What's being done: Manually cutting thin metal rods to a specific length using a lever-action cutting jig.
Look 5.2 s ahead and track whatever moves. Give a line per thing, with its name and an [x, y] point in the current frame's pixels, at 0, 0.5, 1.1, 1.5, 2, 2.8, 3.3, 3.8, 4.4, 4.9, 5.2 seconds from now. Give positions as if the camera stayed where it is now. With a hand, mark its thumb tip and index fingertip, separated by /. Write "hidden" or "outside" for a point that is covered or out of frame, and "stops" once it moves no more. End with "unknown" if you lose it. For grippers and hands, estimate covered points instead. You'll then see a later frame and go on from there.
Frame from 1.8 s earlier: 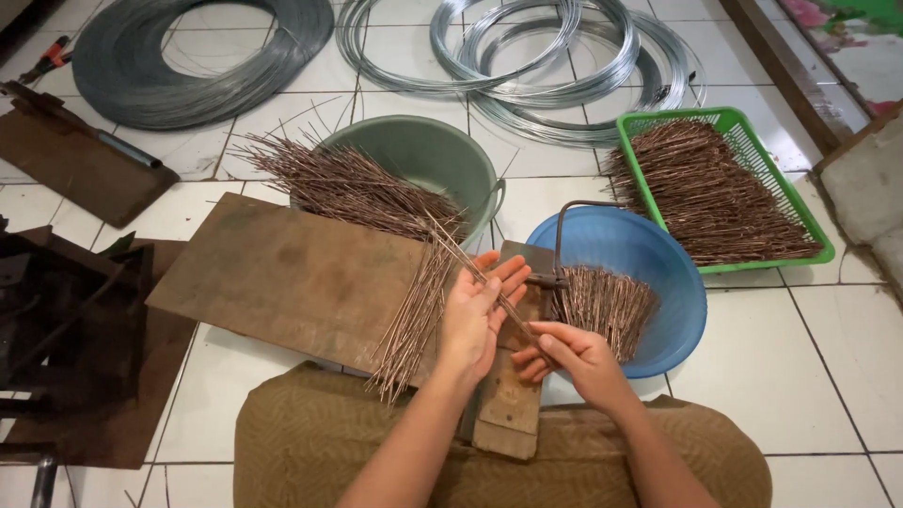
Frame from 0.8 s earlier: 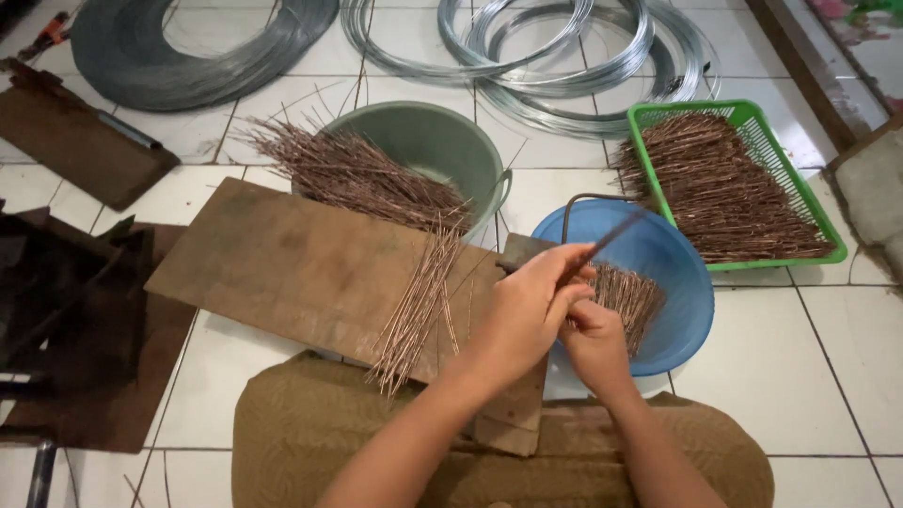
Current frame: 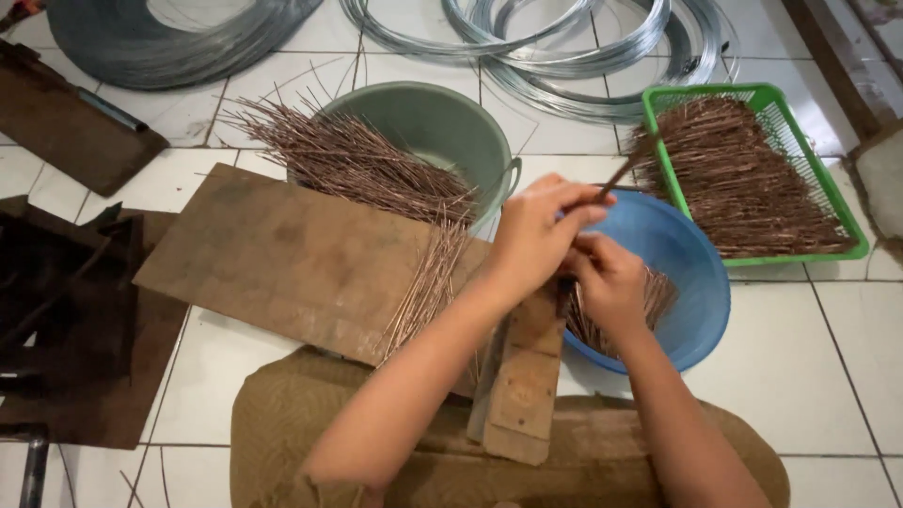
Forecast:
small bundle of copper-colored rods: [598, 198] [579, 163] [553, 232] [546, 252] [548, 257] [550, 246] [530, 305] [535, 341] [533, 337] [532, 322] [531, 329]
bent metal lever of the cutting jig: [581, 193] [581, 193] [581, 193] [581, 193] [581, 193] [594, 174] [644, 203] [598, 380] [644, 259] [606, 150] [586, 198]
left hand: [604, 207]/[605, 193] [584, 172]/[580, 161] [561, 230]/[557, 220] [556, 251]/[552, 238] [540, 313]/[491, 259] [537, 311]/[499, 273] [535, 305]/[491, 270] [542, 304]/[492, 266] [543, 309]/[485, 267] [541, 300]/[484, 264] [540, 298]/[486, 264]
right hand: [566, 248]/[565, 247] [556, 222]/[556, 217] [561, 204]/[563, 194] [545, 228]/[548, 217] [550, 227]/[554, 218] [586, 174]/[617, 156] [693, 218]/[757, 255] [555, 507]/outside [745, 412]/[719, 393] [652, 145]/[645, 137] [620, 201]/[620, 159]

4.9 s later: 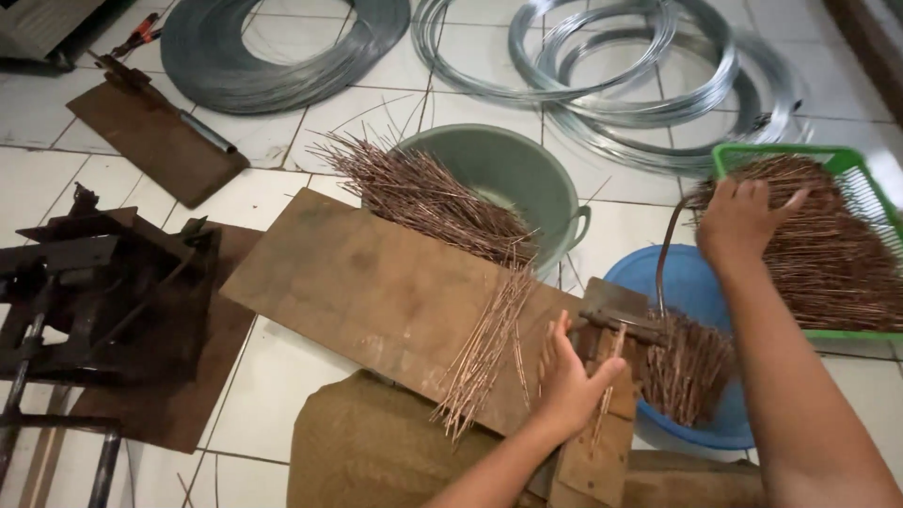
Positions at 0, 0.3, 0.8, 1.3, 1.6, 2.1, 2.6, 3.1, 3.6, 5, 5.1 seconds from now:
small bundle of copper-colored rods: [611, 381] [610, 388] [611, 386] [622, 392] [617, 338] [711, 371] [690, 378] hidden hidden hidden hidden
small bundle of copper-colored rods: hidden hidden hidden hidden hidden hidden hidden [476, 337] [462, 333] [589, 334] [591, 338]
bent metal lever of the cutting jig: [680, 207] [653, 252] stops
left hand: [624, 360]/[559, 314] [624, 359]/[561, 314] [623, 366]/[567, 318] [622, 366]/[565, 323] [612, 359]/[570, 325] [502, 349]/[489, 328] [486, 339]/[477, 341] [479, 330]/[476, 327] [466, 332]/[465, 335] [602, 340]/[593, 319] [605, 343]/[595, 319]
right hand: [732, 207]/[723, 198] [692, 259]/[694, 217] [591, 446]/[628, 449] [619, 433]/[624, 424] [617, 356]/[621, 344] [707, 387]/[710, 381] [682, 394]/[693, 387] [680, 395]/[691, 387] [676, 394]/[684, 385] [651, 401]/[625, 387] [639, 407]/[622, 394]

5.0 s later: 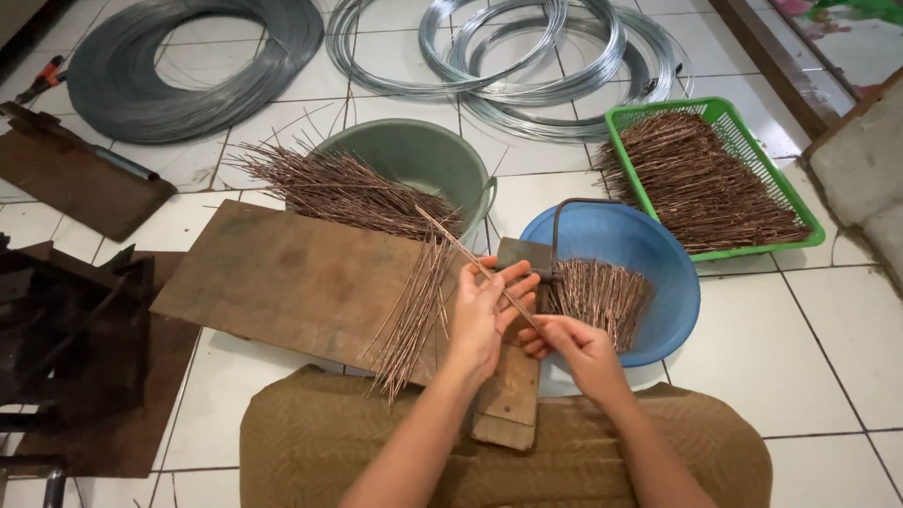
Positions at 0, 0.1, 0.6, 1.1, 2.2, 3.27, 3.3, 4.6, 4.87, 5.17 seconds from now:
small bundle of copper-colored rods: [490, 277] [492, 280] [533, 288] [546, 271] [548, 183] [528, 258] [528, 257] [530, 252] [515, 303] [519, 336]
bent metal lever of the cutting jig: [562, 206] [562, 206] [562, 206] [562, 206] [562, 206] [562, 206] [562, 206] [596, 130] [585, 181] [608, 328]
left hand: [499, 279]/[490, 263] [501, 280]/[491, 262] [548, 296]/[558, 283] [557, 280]/[567, 264] [561, 180]/[556, 169] [535, 250]/[513, 229] [532, 250]/[504, 226] [522, 303]/[480, 269] [515, 295]/[481, 271] [519, 295]/[482, 270]
right hand: [549, 324]/[529, 319] [542, 333]/[529, 326] [559, 341]/[538, 359] [538, 311]/[532, 312] [533, 229]/[531, 229] [533, 222]/[536, 216] [532, 222]/[535, 216] [629, 121]/[647, 109] [668, 182]/[698, 184] [590, 458]/[613, 458]

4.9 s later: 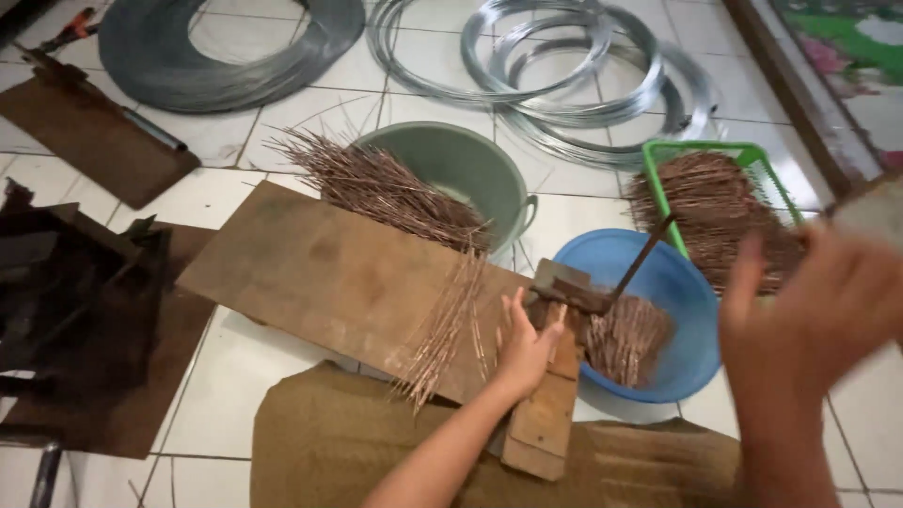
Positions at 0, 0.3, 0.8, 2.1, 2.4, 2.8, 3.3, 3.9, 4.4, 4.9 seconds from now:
small bundle of copper-colored rods: [556, 325] [559, 359] [554, 364] [559, 348] [563, 348] [564, 320] [646, 307] [629, 344] hidden hidden
small bundle of copper-colored rods: hidden hidden hidden hidden hidden hidden hidden hidden [439, 320] [494, 328]
bent metal lever of the cutting jig: [670, 217] [646, 360] [632, 355] [597, 236] stops
left hand: [560, 317]/[521, 287] [568, 318]/[523, 286] [568, 328]/[522, 290] [570, 325]/[523, 291] [570, 329]/[523, 293] [561, 323]/[525, 297] [535, 334]/[528, 305] [456, 338]/[449, 335] [440, 324]/[436, 326] [493, 332]/[503, 320]
right hand: [757, 229]/[793, 236] [616, 489]/[640, 492] outside/[754, 500] [559, 367]/[575, 374] [551, 388]/[563, 382] [557, 335]/[562, 326] [634, 326]/[644, 324] [619, 353]/[633, 355] [625, 346]/[634, 342] [653, 315]/[651, 310]

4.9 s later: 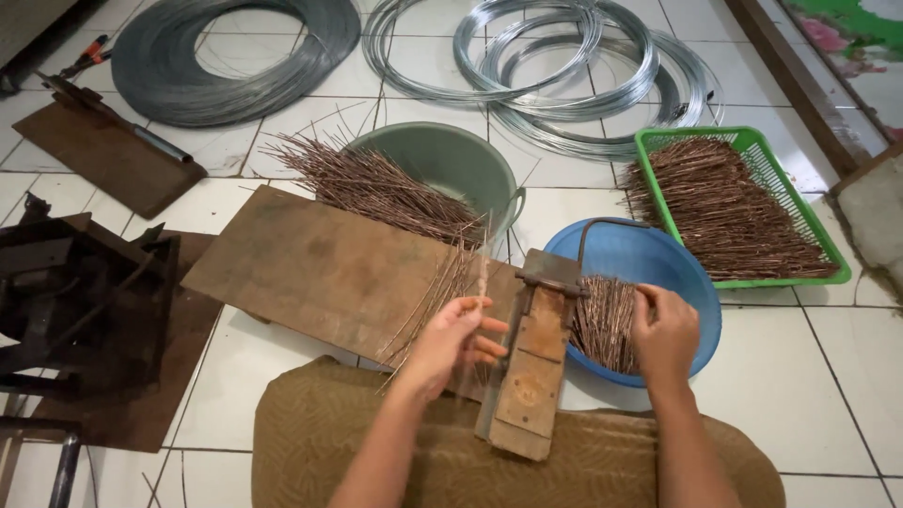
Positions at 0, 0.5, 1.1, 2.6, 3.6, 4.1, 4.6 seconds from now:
small bundle of copper-colored rods: [477, 312] [546, 379] [578, 297] [616, 276] [560, 240] [558, 268] [560, 265]
left hand: [476, 315]/[487, 304] [552, 367]/[567, 358] [589, 317]/[605, 287] [605, 272]/[610, 263] [573, 220]/[573, 214] [571, 249]/[568, 242] [554, 320]/[511, 276]
right hand: [637, 296]/[636, 292] [576, 331]/[566, 304] [560, 320]/[554, 334] [586, 327]/[573, 332] [572, 232]/[565, 237] [566, 231]/[566, 222] [571, 230]/[570, 223]

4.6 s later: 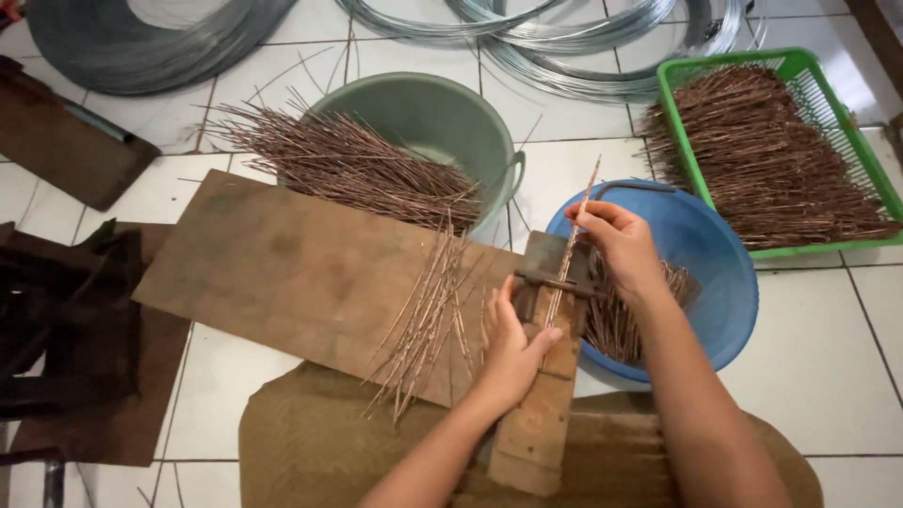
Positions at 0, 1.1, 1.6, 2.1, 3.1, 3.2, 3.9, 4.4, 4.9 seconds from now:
small bundle of copper-colored rods: [567, 260] [542, 321] [544, 371] [545, 366] [544, 357] [544, 356] [557, 359] [549, 292] [669, 274]
bent metal lever of the cutting jig: [604, 189] [676, 209] [623, 378] [673, 346] [598, 202] [594, 204] [591, 218] stops
left hand: [561, 335]/[508, 278] [549, 327]/[504, 285] [555, 328]/[503, 283] [559, 336]/[503, 286] [553, 329]/[500, 283] [554, 329]/[500, 282] [553, 334]/[509, 284] [538, 321]/[512, 293] [533, 319]/[515, 295]
right hand: [581, 213]/[579, 202] [775, 214]/[847, 238] outside/[601, 507] outside/[683, 456] [632, 219]/[626, 164] [629, 219]/[630, 184] [551, 388]/[555, 375] [547, 317]/[558, 297] [646, 308]/[662, 293]

